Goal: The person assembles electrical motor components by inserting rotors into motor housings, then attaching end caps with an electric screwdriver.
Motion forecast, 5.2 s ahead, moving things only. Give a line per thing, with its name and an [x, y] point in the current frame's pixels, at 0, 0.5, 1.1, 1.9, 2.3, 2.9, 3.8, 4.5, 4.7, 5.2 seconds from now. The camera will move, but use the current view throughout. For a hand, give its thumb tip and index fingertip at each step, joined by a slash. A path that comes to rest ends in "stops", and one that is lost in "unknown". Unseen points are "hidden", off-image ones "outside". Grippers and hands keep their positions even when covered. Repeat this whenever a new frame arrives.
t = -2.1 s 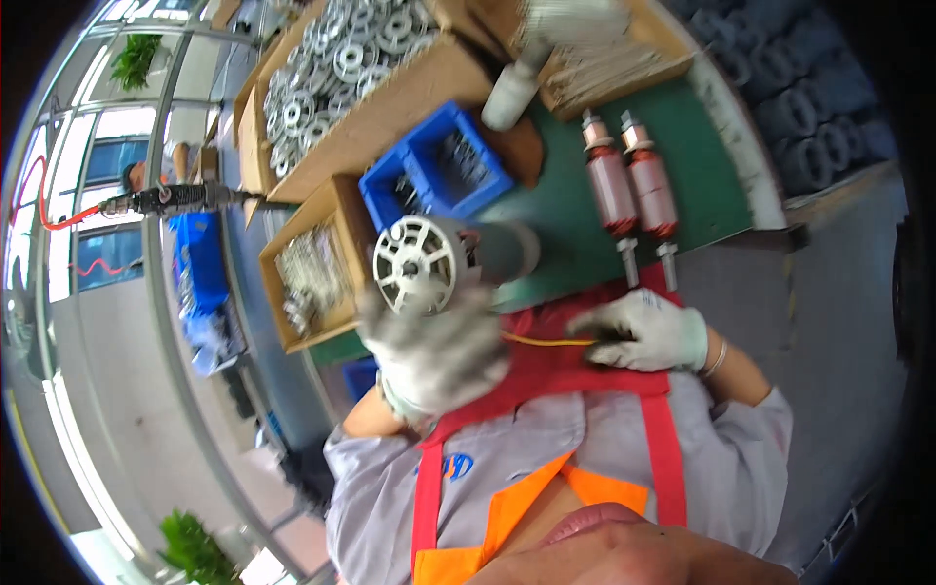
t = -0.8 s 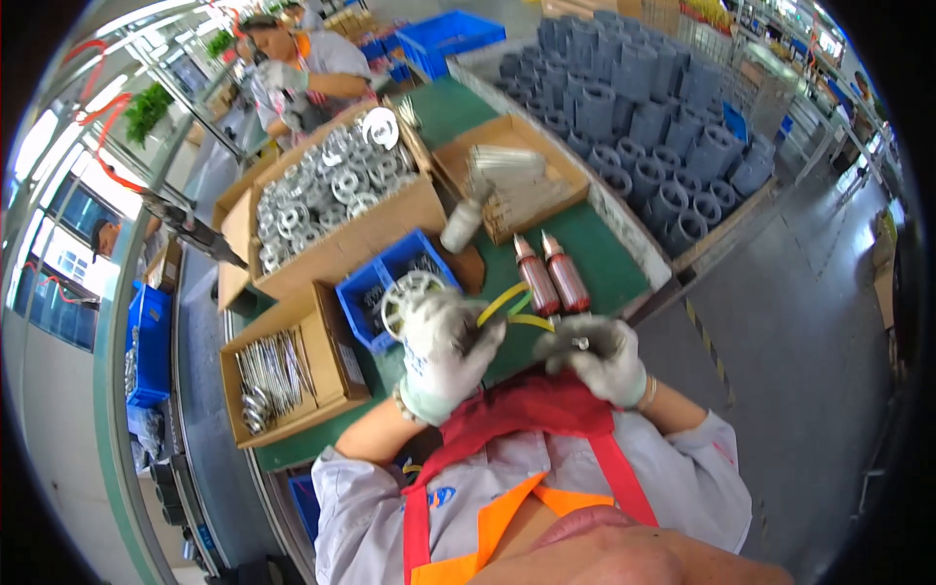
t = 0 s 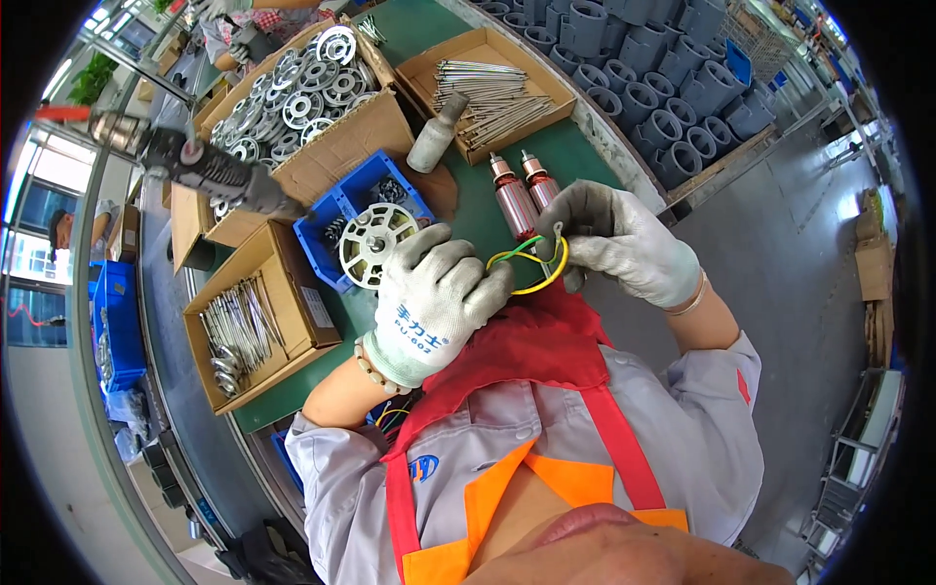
assembled gray motor with wires: [382, 246] [382, 246] [424, 229] [196, 452] [205, 428] [220, 417] [205, 467] [190, 413] stops
round silver end plate: hidden hidden hidden hidden hidden hidden hidden [507, 109] [492, 179] [431, 276]
left hand: [490, 295]/[506, 275] [497, 290]/[510, 255] [447, 293]/[405, 197] [224, 437]/[197, 452] [221, 431]/[198, 438] [228, 469]/[221, 470] [235, 470]/[239, 477] [233, 474]/[240, 479] [187, 490]/[184, 491] [246, 492]/[232, 497]
right hand: [564, 248]/[548, 230] [763, 182]/[745, 152] [486, 218]/[448, 235] [531, 164]/[516, 132] [524, 163]/[511, 137] [497, 170]/[483, 144] [347, 106]/[351, 90] [526, 107]/[510, 87] [524, 183]/[510, 158] [477, 291]/[451, 278]

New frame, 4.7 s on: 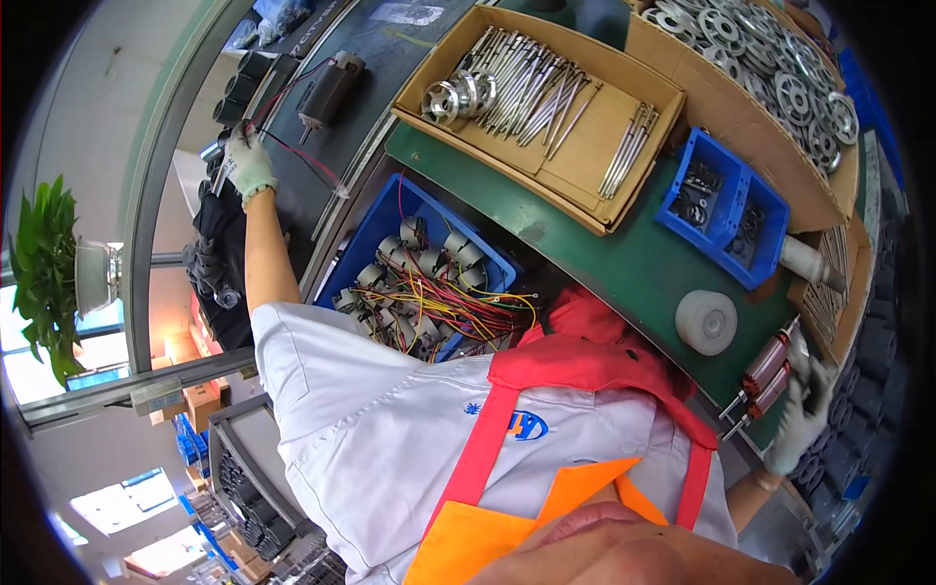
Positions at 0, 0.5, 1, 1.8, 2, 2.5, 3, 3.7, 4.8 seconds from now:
round silver end plate: [800, 360] [716, 329] [719, 322] [719, 322] [719, 322] [723, 324] [718, 320] stops
red and copper rotor: [765, 364] [765, 364] [765, 364] [765, 364] [765, 364] [765, 364] [754, 324] [781, 402] [738, 324]
left hand: [250, 131]/[245, 127] [301, 184]/[281, 172] [730, 247]/[736, 237] [680, 199]/[680, 186] [701, 226]/[710, 217] [689, 309]/[721, 307] [694, 348]/[733, 287] [692, 357]/[728, 293] [699, 352]/[727, 284]
right hand: [796, 383]/[811, 364] [703, 367]/[715, 345] [732, 393]/[751, 376] [757, 416]/[768, 407] [755, 430]/[764, 420] [756, 393]/[770, 381] [727, 327]/[778, 310] [769, 404]/[820, 385] [843, 310]/[844, 291]

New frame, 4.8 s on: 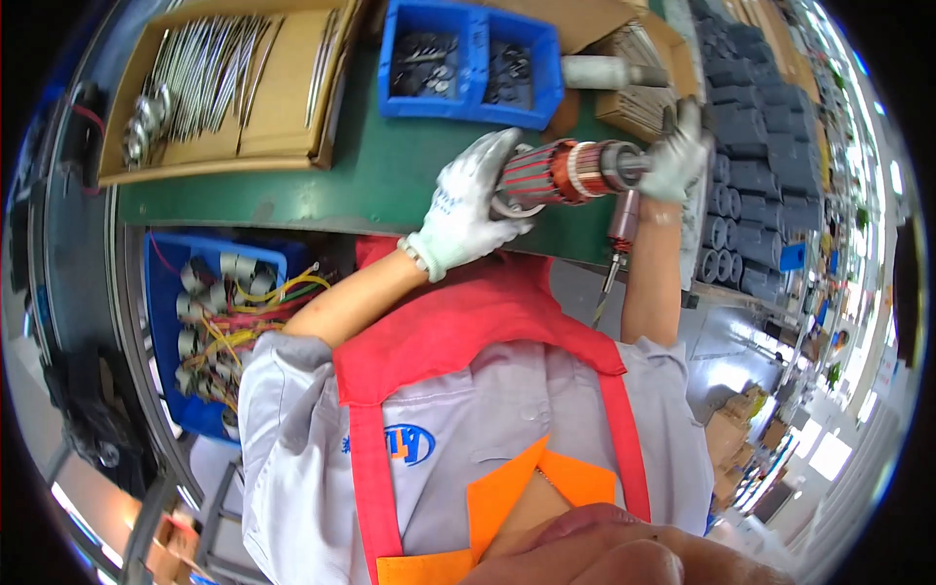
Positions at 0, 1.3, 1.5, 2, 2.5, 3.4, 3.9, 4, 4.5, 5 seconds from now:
red and copper rotor: [548, 173] [542, 167] [549, 171] [549, 171] [549, 171] hidden hidden hidden [539, 187] [570, 205]
white cylindrical sleeve tool: [605, 73] [605, 73] [605, 73] [605, 73] [605, 73] [605, 73] [623, 78] [624, 78] [639, 82] [608, 74]
gray cylindrical motor housing: hidden [704, 242] [716, 241] [732, 287] [610, 322] [870, 253] [627, 190] [619, 189] [537, 185] [542, 201]
left hand: [523, 224]/[515, 136] [496, 214]/[479, 126] [458, 224]/[435, 153] [624, 294]/[658, 217] [524, 363]/[574, 227] [633, 251]/[714, 78] [528, 218]/[572, 173] [542, 223]/[579, 174] [493, 243]/[470, 146] [502, 205]/[480, 140]
right hand: [690, 106]/[681, 89] [691, 236]/[701, 237] [707, 237]/[717, 237] [696, 292]/[711, 280] [558, 365]/[579, 321] [818, 290]/[858, 181] [642, 141]/[650, 98] [638, 149]/[646, 102] [680, 74]/[680, 66] [617, 204]/[613, 114]

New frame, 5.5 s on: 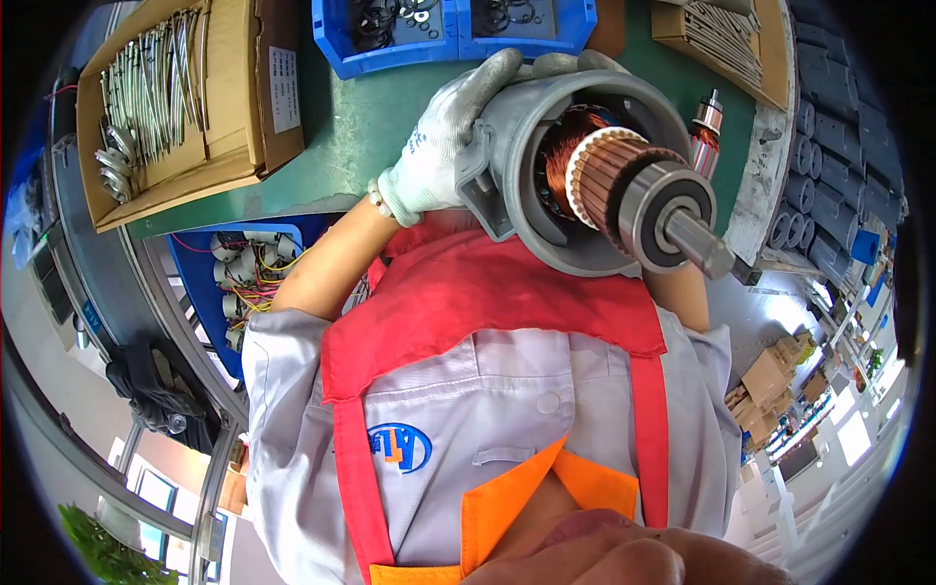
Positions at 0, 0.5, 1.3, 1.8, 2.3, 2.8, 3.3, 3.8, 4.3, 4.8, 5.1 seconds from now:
red and copper rotor: [614, 183] [617, 176] [624, 194] [624, 194] [624, 194] [624, 194] [624, 194] [624, 170] [628, 179] [665, 200] hidden
gray cylindrical motor housing: [570, 171] [567, 167] [561, 151] [561, 151] [561, 151] [561, 151] [561, 151] [576, 164] [585, 186] [529, 228] hidden
silver end cap with colored wires: hidden hidden hidden hidden [153, 306] [499, 440] [851, 350] [812, 228] [811, 246] [716, 258] [654, 247]
left hand: [521, 153]/[520, 57] [524, 179]/[517, 63] [160, 307]/[156, 301] [236, 237]/[236, 253] [167, 350]/[158, 333] [182, 525]/[123, 316] [620, 399]/[645, 370] [624, 232]/[649, 100] [603, 224]/[660, 108] [587, 342]/outside [606, 275]/[668, 109]
right hand: [568, 215]/[585, 79] [607, 199]/[603, 51] outside outside [705, 198]/[693, 152] [609, 372]/[790, 392] [772, 371]/[896, 270] [688, 234]/[866, 140] unknown

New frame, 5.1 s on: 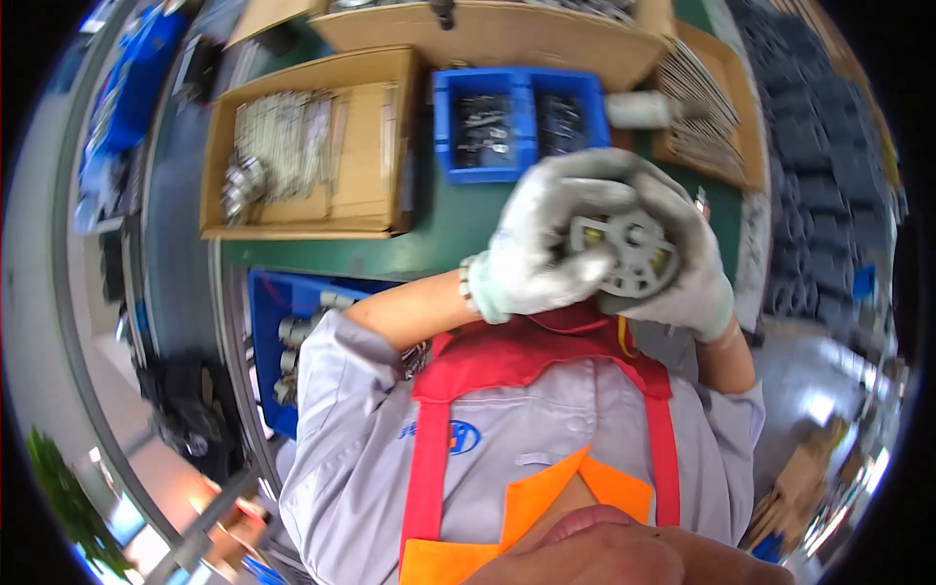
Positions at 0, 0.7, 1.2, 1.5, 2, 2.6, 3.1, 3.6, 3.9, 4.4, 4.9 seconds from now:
long steel bolt: hidden hidden [341, 170] [507, 59] [628, 82] [732, 149] [727, 204] [715, 203] [723, 201] [716, 231] hidden
long steel bolt: hidden hidden hidden hidden [808, 185] [750, 333] [675, 307] [665, 306] [660, 306] [650, 305] [650, 305]
left hand: [611, 274]/[626, 194] [316, 129]/[318, 138] [370, 181]/[359, 101] [619, 148]/[647, 59] [660, 127]/[675, 81] [656, 187]/[677, 161] [641, 214]/[654, 190] [628, 204]/[644, 180] [634, 206]/[648, 178] [633, 256]/[647, 199] [623, 299]/[644, 174]
right hand: [604, 307]/[638, 186] [833, 179]/[825, 139] [689, 126]/[689, 124] [690, 127]/[690, 123] [831, 193]/[829, 177] [759, 351]/[770, 331] [658, 353]/[649, 285] [647, 333]/[645, 289] [638, 342]/[661, 276] [763, 220]/[757, 171] [653, 261]/[651, 186]

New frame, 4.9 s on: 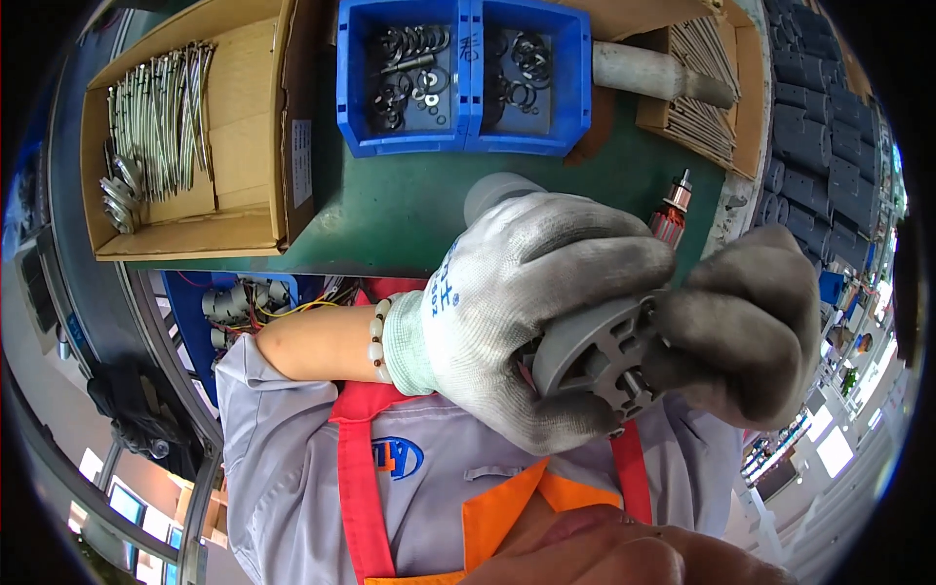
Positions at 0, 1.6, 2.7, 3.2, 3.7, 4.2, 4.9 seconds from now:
gray cylindrical motor housing: hidden hidden [545, 368] [554, 357] [541, 345] [518, 300] [543, 339]
silver end cap with colored wires: [607, 366] [610, 316] [594, 278] [590, 269] [565, 268] stops
left hand: [582, 398]/[661, 248] [571, 303]/[615, 210] [540, 247]/[597, 171] [532, 244]/[585, 170] [516, 213]/[538, 133] [490, 173]/[480, 86] [523, 223]/[520, 95]

